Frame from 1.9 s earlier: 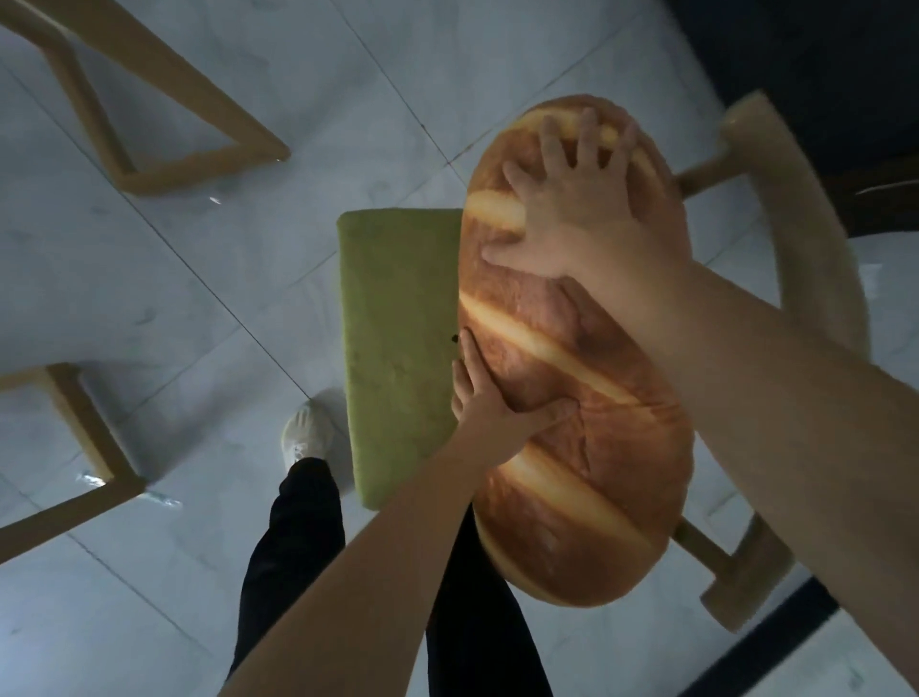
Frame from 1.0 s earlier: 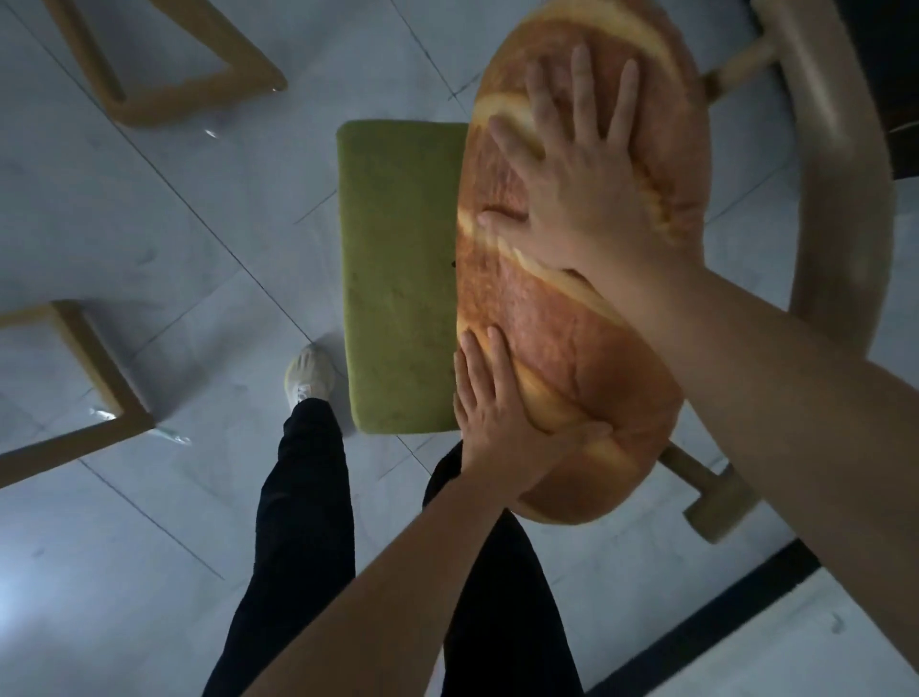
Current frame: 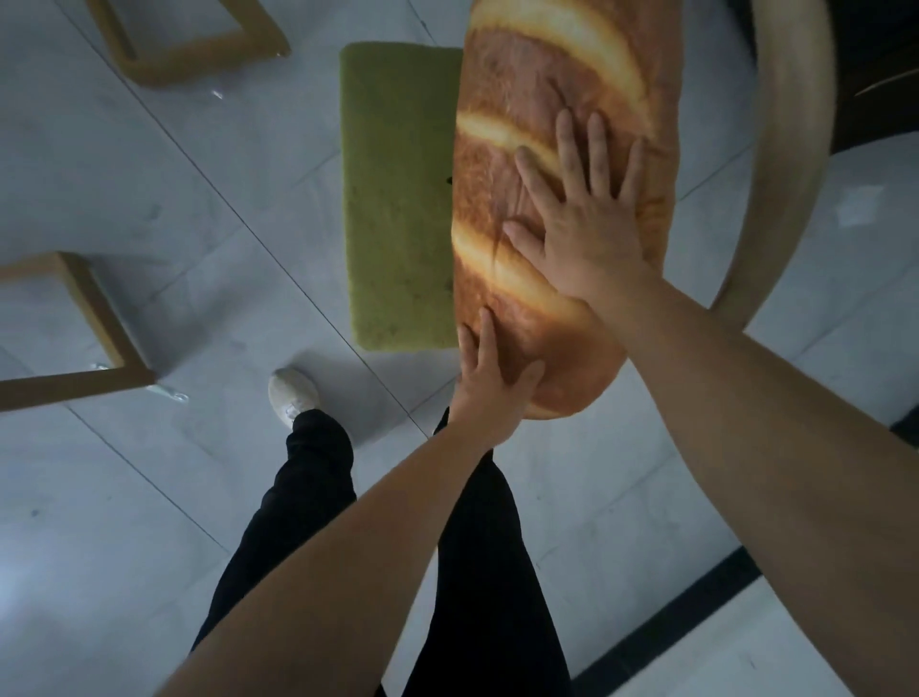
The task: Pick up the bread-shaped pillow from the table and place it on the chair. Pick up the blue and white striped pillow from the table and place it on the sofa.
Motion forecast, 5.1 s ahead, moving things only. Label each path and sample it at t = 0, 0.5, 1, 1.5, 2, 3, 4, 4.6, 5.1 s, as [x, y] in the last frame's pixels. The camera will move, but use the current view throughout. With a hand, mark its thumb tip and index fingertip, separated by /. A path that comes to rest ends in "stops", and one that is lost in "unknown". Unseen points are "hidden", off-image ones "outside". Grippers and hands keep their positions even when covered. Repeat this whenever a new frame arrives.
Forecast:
bread-shaped pillow: [560, 180] [531, 212] stops
left hand: [537, 361]/[485, 307] outside unknown
right hand: [509, 228]/[526, 152] [430, 404]/[470, 279] unknown

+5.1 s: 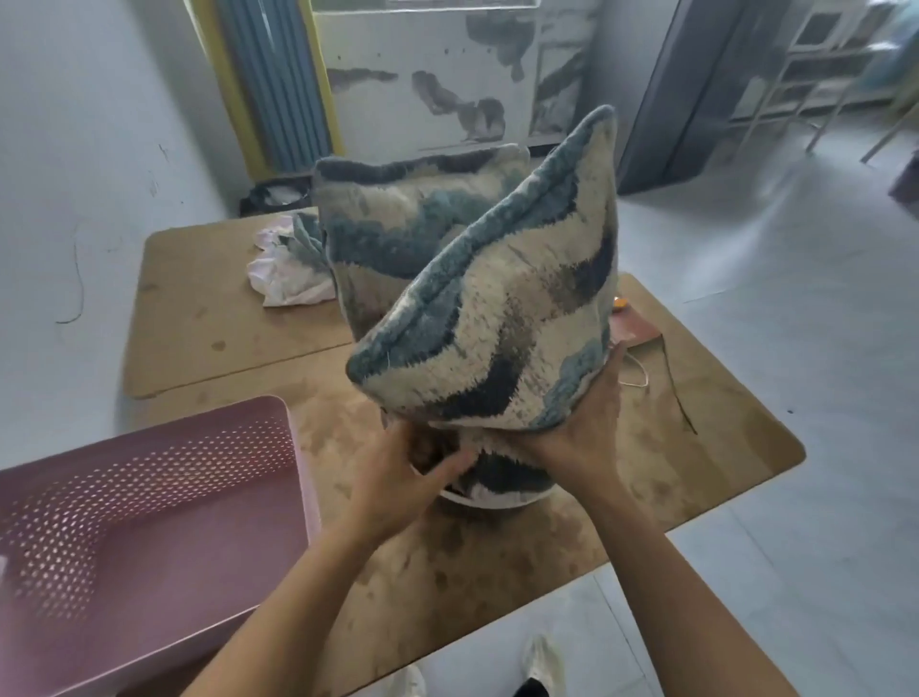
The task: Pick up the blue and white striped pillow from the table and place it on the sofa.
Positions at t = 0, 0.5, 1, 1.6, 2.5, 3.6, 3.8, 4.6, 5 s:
blue and white striped pillow: [503, 316] [534, 309] [767, 244] outside hidden hidden hidden hidden hidden
left hand: [471, 450]/[450, 425] [490, 486]/[455, 488] [499, 481]/[472, 473] outside/[916, 491] unknown
right hand: [483, 422]/[613, 329] [561, 381]/[582, 357] [732, 318]/[799, 274] outside unknown

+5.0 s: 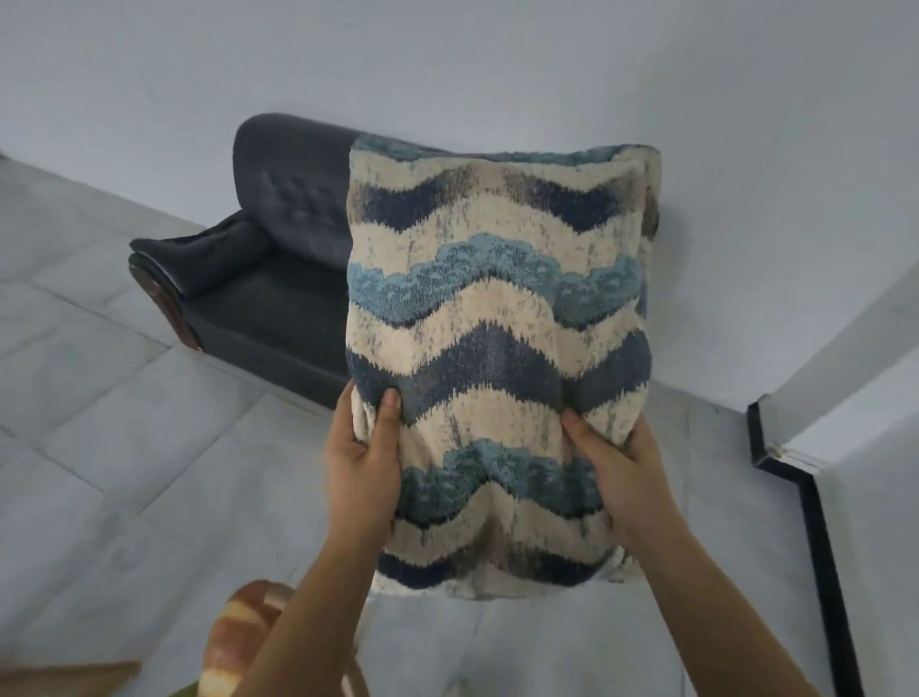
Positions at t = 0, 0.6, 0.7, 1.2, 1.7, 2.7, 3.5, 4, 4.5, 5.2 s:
blue and white striped pillow: [495, 366] [462, 236] [455, 223] [418, 209] [438, 265] [450, 296] [455, 296] [457, 303] stops
left hand: [386, 389]/[379, 368] [406, 228]/[402, 223] [402, 215]/[395, 212] [395, 195]/[410, 149] [424, 247]/[423, 234] [429, 283]/[421, 268] [445, 307]/[445, 291] [433, 304]/[419, 292] [417, 280]/[415, 277] [348, 185]/[352, 187]
right hand: [562, 414]/[575, 380] [509, 223]/[515, 209] [496, 204]/[500, 193] [420, 190]/[428, 187] [443, 242]/[450, 242] [446, 293]/[463, 284] [463, 292]/[487, 287] [456, 316]/[483, 319] [455, 296]/[477, 294] [433, 206]/[459, 217]

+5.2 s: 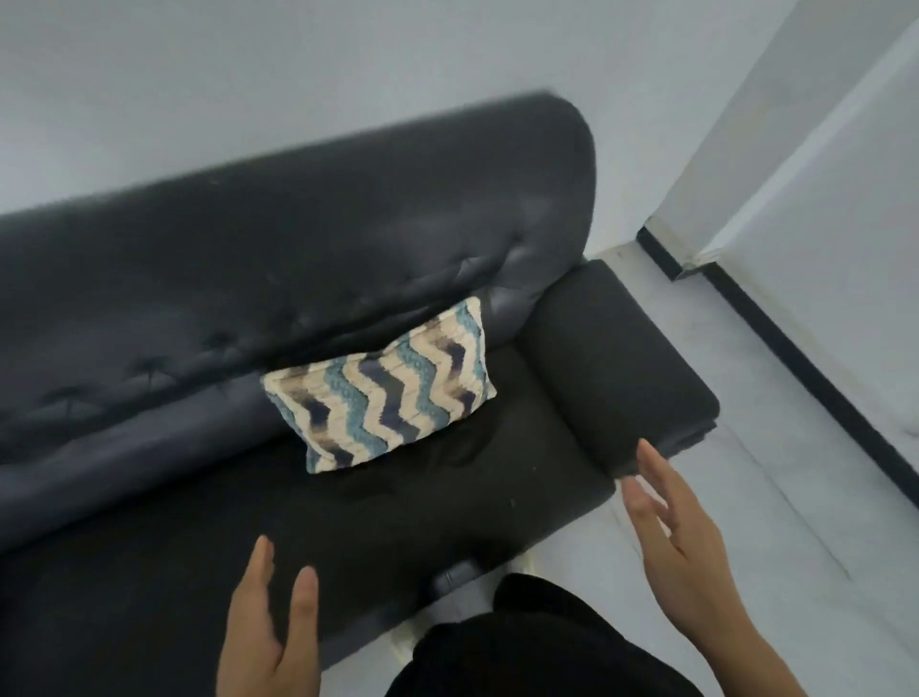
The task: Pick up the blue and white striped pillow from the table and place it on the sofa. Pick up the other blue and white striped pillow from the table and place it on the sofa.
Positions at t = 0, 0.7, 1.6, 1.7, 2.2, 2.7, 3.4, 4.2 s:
left hand: [314, 574]/[267, 527] [836, 386]/[799, 339] outside outside outside unknown
right hand: [631, 486]/[636, 435] outside outside outside outside unknown

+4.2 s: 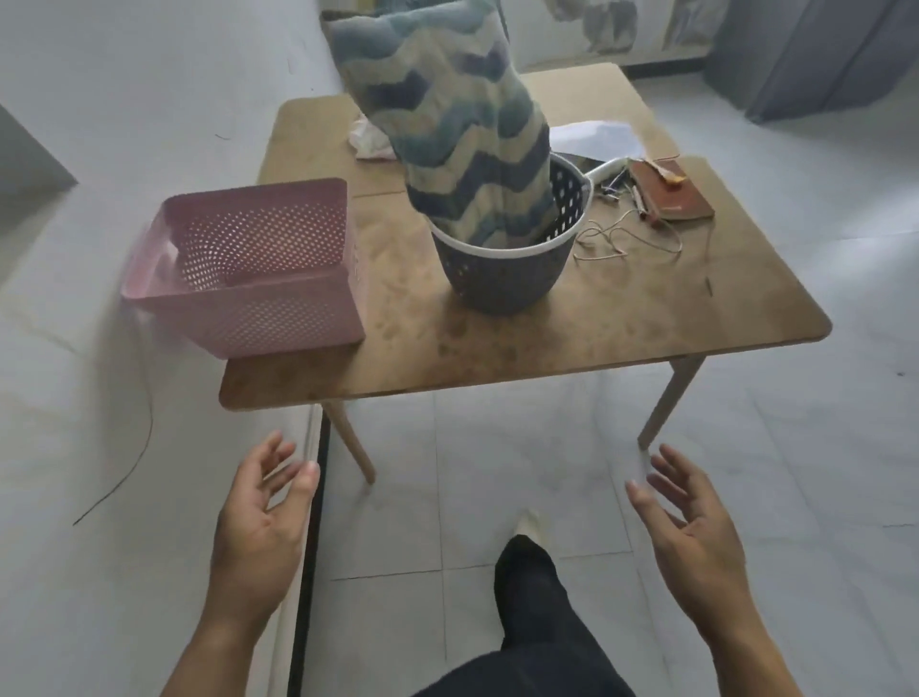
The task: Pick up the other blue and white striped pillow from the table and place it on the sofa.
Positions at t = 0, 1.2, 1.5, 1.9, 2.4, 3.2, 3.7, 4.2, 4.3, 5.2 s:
blue and white striped pillow: [452, 129] [440, 59] outside outside outside hidden hidden hidden hidden hidden
left hand: [309, 463]/[285, 424] [415, 33]/[417, 34] outside outside outside unknown
right hand: [631, 479]/[657, 438] [507, 55]/[536, 36] outside [878, 1]/outside unknown

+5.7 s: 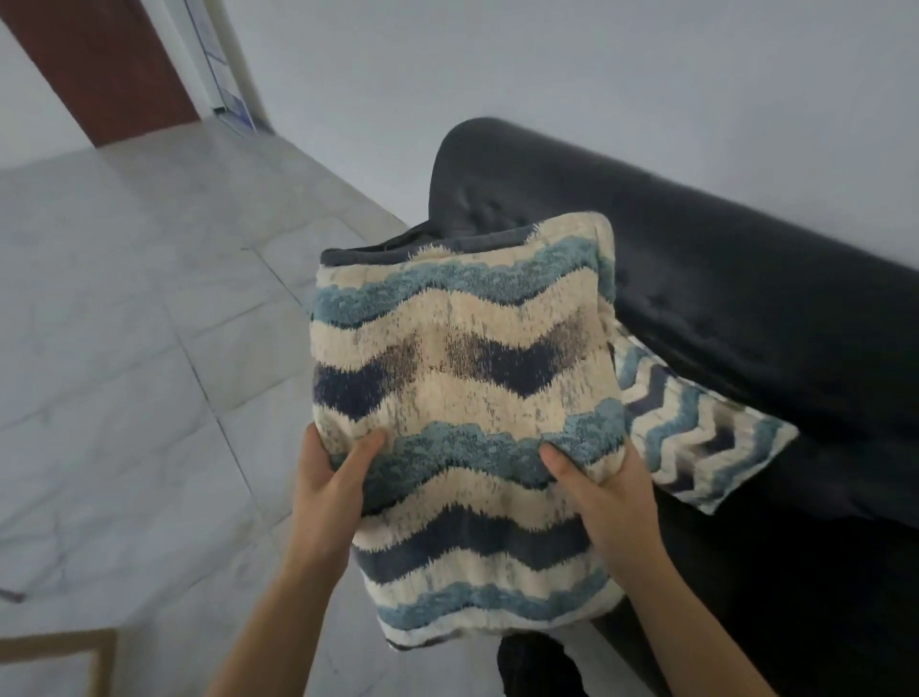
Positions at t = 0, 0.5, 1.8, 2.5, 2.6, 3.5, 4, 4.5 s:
blue and white striped pillow: [467, 431] [443, 219] [468, 255] [498, 273] [496, 270] [497, 271] [497, 269] [504, 294]
left hand: [381, 432]/[365, 409] [389, 192]/[364, 214] [461, 231]/[462, 231] [497, 242]/[493, 241] [498, 239]/[496, 236] [488, 269]/[493, 251] [474, 281]/[466, 254] [478, 308]/[470, 290]
right hand: [544, 459]/[567, 421] [473, 222]/[487, 207] [489, 282]/[504, 283] [526, 272]/[541, 270] [525, 271]/[540, 265] [517, 273]/[542, 278] [508, 293]/[533, 307] [502, 308]/[528, 334]

